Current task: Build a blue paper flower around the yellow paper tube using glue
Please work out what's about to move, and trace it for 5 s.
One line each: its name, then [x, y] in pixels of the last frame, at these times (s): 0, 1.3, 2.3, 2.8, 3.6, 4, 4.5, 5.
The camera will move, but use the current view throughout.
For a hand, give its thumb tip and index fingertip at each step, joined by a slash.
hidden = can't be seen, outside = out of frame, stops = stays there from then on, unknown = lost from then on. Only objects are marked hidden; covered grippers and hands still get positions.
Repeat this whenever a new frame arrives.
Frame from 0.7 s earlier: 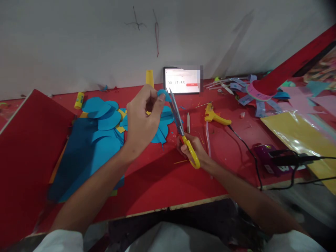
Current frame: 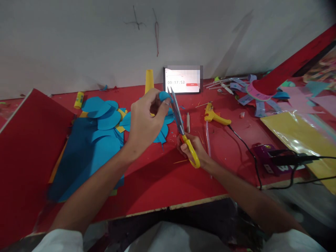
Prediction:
yellow-handled scissors: [182, 131] [183, 129] [189, 117] [187, 119] stops
small blue paper piece: [164, 97] [164, 101] [176, 109] [178, 129] [183, 128] [183, 128] [183, 128] hidden
left hand: [176, 99]/[167, 108] [171, 104]/[159, 112] [177, 111]/[172, 112] [177, 131]/[176, 129] [178, 129]/[185, 126] [180, 129]/[181, 134] [179, 129]/[177, 133] [183, 133]/[180, 137]
right hand: [180, 145]/[182, 147] [181, 142]/[183, 144] [192, 124]/[196, 122] [195, 120]/[195, 120] [185, 129]/[187, 131] stops

